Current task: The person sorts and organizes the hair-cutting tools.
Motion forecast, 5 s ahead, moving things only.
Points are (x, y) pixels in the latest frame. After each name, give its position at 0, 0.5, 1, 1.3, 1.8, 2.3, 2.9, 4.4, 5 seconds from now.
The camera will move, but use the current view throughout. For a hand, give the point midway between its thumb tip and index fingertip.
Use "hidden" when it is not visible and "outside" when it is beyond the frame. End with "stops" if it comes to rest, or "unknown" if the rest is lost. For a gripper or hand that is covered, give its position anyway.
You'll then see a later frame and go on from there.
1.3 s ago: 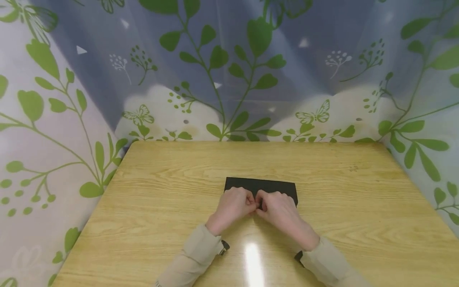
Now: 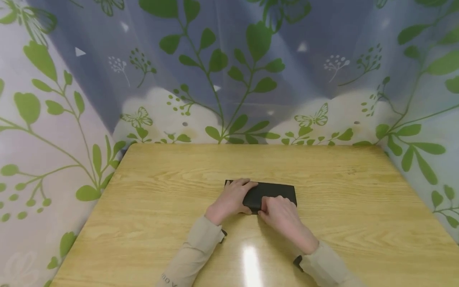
right hand: (260, 210) (263, 210) (267, 212) (269, 212) (273, 212) (276, 212) (281, 214) (298, 204) (298, 197)

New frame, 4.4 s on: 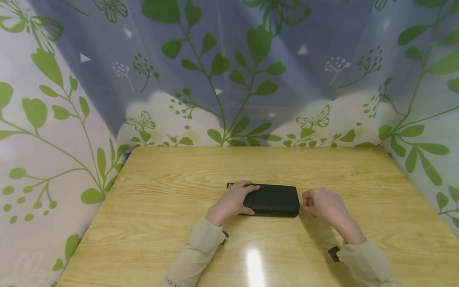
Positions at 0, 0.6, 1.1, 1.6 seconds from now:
right hand: (300, 205) (300, 198) (299, 192) (300, 190)

